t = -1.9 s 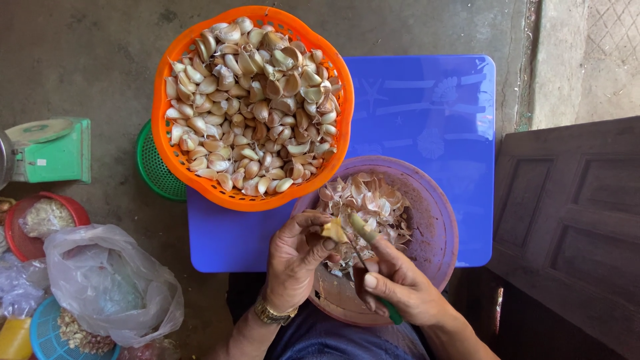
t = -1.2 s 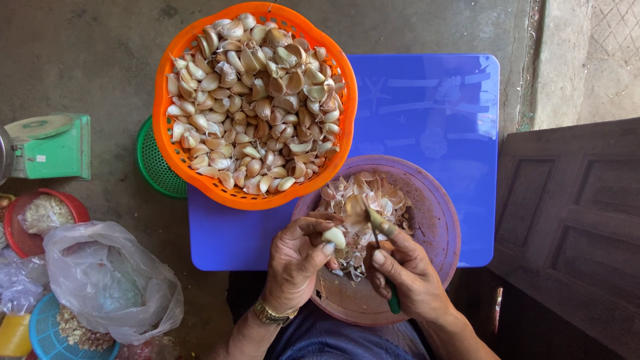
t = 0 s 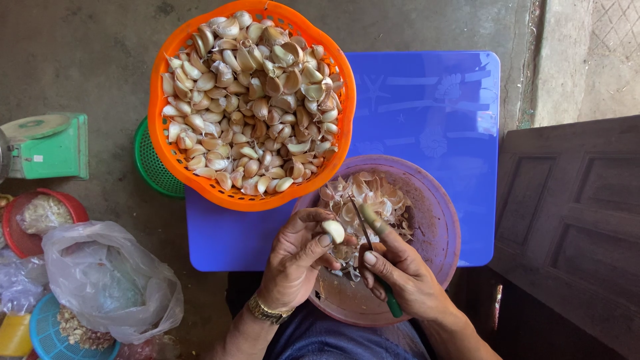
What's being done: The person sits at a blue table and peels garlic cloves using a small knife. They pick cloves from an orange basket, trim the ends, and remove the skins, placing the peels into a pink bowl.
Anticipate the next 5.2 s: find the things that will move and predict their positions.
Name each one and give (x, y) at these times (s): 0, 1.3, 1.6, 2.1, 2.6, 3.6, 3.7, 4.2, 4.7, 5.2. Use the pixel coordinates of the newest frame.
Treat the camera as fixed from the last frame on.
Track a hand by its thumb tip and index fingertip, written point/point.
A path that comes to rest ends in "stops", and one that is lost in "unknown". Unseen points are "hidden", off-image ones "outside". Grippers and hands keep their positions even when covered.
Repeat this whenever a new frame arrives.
small green-handled knife: (375, 257) (375, 241) (374, 237) (380, 245) (371, 249) (365, 260) (373, 256) (355, 264) (356, 260) (361, 264)
garlic clove: (333, 231) (143, 190) hidden hidden hidden hidden hidden hidden hidden hidden
left hand: (329, 239)/(331, 217) (131, 192)/(124, 194) (126, 161)/(104, 147) (215, 106)/(198, 88) (211, 102)/(211, 77) (340, 237)/(333, 223) (335, 240)/(329, 222) (334, 242)/(329, 225) (339, 242)/(325, 233) (344, 264)/(330, 229)
right hand: (366, 256)/(365, 201) (369, 250)/(361, 201) (367, 244)/(353, 204) (360, 255)/(356, 201) (352, 257)/(353, 196) (365, 260)/(344, 216) (371, 254)/(354, 213) (351, 275)/(341, 220) (351, 272)/(341, 220) (359, 264)/(346, 219)

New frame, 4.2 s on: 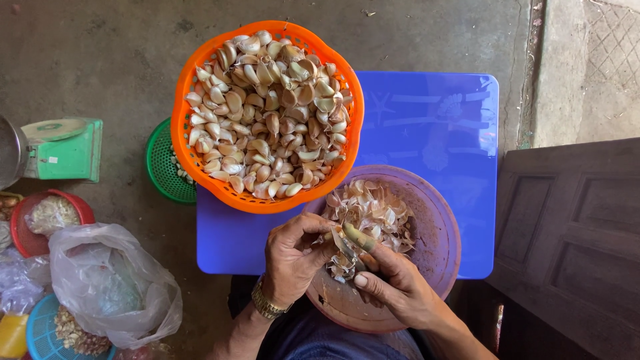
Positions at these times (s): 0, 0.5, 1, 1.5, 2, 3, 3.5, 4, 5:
small green-handled knife: (360, 267) (361, 264) (366, 268) (367, 275) (372, 270) (378, 260) (368, 267) (365, 261) (365, 267)
left hand: (341, 244)/(337, 228) (346, 245)/(333, 236) (351, 266)/(338, 233) (340, 259)/(330, 234) (334, 250)/(332, 225) (338, 244)/(341, 231) (333, 245)/(330, 229) (345, 249)/(339, 234) (341, 251)/(337, 232)
right hand: (357, 277)/(347, 225) (357, 275)/(348, 225) (364, 267)/(352, 224) (367, 288)/(352, 226) (369, 278)/(355, 223) (371, 260)/(364, 218) (360, 280)/(353, 225) (361, 274)/(351, 227) (363, 279)/(356, 224)

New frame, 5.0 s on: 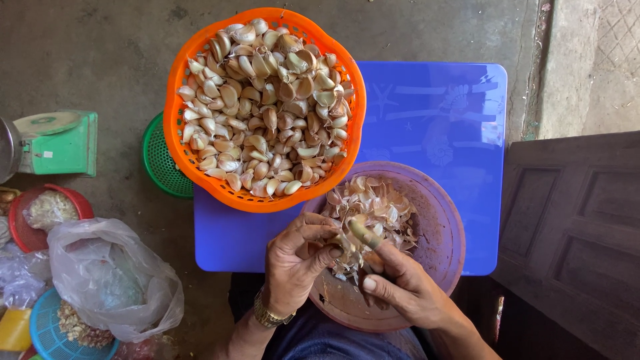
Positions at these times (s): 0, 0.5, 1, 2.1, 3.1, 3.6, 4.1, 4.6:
small green-handled knife: (366, 268) (365, 264) (382, 260) (379, 260) (361, 286) (364, 279) (368, 282) (365, 288)
garlic clove: (336, 240) (342, 238) (283, 255) hidden hidden hidden hidden hidden
left hand: (341, 252)/(337, 233) (351, 254)/(338, 241) (276, 255)/(284, 245) (247, 144)/(254, 152) (344, 274)/(335, 258) (346, 267)/(341, 265) (347, 263)/(334, 245) (345, 270)/(336, 239)
right hand: (364, 282)/(357, 223) (360, 277)/(347, 233) (371, 257)/(368, 203) (363, 264)/(356, 217) (359, 302)/(344, 248) (361, 290)/(345, 247) (362, 289)/(345, 248) (362, 301)/(345, 241)

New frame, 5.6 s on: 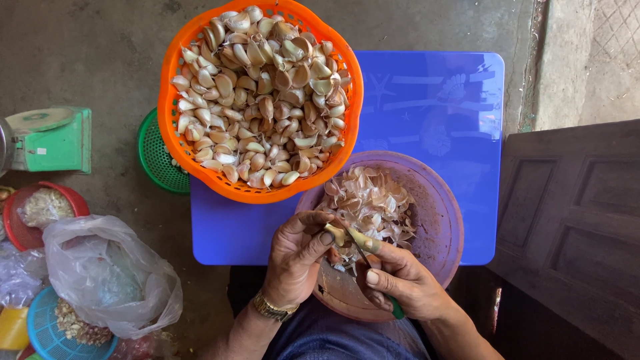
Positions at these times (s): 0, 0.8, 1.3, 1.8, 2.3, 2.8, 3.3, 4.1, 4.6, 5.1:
small green-handled knife: (371, 268) (376, 245) (377, 246) (375, 260) (361, 269) (358, 258) (372, 271) (369, 267) (377, 261) (374, 260)
garlic clove: (336, 235) (137, 176) hidden hidden hidden hidden hidden hidden hidden hidden
garlic clove: hidden hidden hidden hidden (324, 233) (329, 236) (328, 231) (338, 234) (338, 231) (342, 237)
left hand: (332, 238)/(332, 221) (124, 174)/(129, 170) (230, 111)/(238, 108) (238, 134)/(232, 115) (329, 246)/(326, 226) (342, 247)/(334, 235) (328, 241)/(330, 225) (339, 247)/(334, 221) (332, 239)/(331, 223) (333, 240)/(337, 226)
right hand: (368, 277)/(352, 230) (369, 243)/(364, 195) (371, 246)/(358, 213) (366, 256)/(365, 200) (357, 282)/(345, 223) (354, 270)/(340, 224) (375, 285)/(358, 241) (365, 270)/(349, 223) (370, 263)/(359, 214) (368, 263)/(351, 226)

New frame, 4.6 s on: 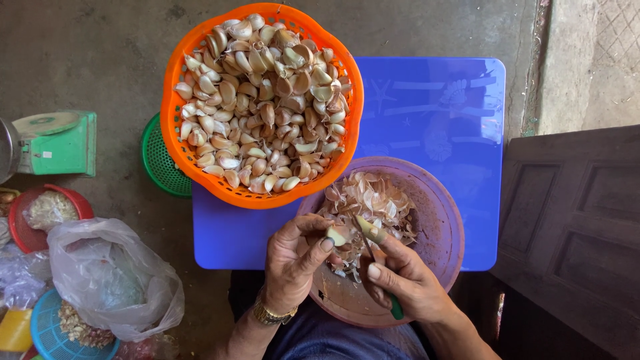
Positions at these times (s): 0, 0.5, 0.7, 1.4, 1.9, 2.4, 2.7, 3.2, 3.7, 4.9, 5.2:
left hand: (330, 243)/(330, 227) (331, 245)/(336, 231) (342, 249)/(336, 228) (343, 250)/(335, 233) (328, 239)/(333, 222) (335, 244)/(333, 222) (332, 244)/(331, 222) (341, 253)/(339, 230) (347, 253)/(344, 236) (337, 243)/(330, 232) (342, 246)/(337, 222)
right hand: (369, 269)/(358, 219) (367, 268)/(350, 231) (364, 275)/(344, 233) (358, 279)/(344, 227) (374, 262)/(361, 223) (370, 270)/(361, 214) (371, 267)/(364, 214) (362, 280)/(350, 225) (361, 276)/(345, 231) (367, 278)/(347, 228) (373, 264)/(371, 208)

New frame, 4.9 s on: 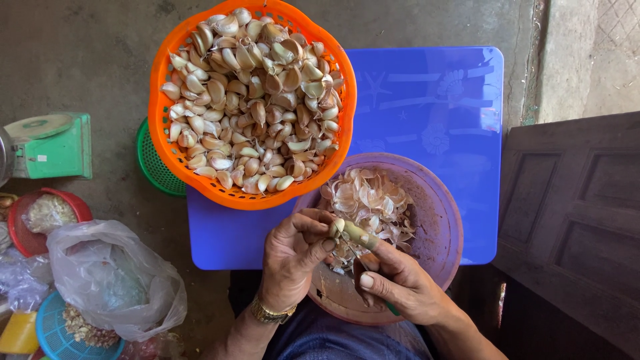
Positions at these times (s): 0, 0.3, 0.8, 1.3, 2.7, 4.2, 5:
small green-handled knife: (365, 270) (373, 262) (360, 272) (360, 272) (372, 272) (384, 257) (364, 268)
garlic clove: (337, 228) (334, 232) (336, 239) (338, 241) (345, 236) (339, 229) (342, 237)
left hand: (332, 244)/(325, 233) (337, 247)/(332, 222) (335, 256)/(326, 232) (339, 257)/(327, 233) (347, 256)/(336, 228) (341, 244)/(331, 215) (342, 253)/(332, 228)
right hand: (363, 279)/(343, 228) (369, 265)/(366, 206) (356, 285)/(343, 230) (356, 284)/(344, 229) (375, 279)/(354, 226) (382, 260)/(367, 199) (359, 280)/(347, 223)

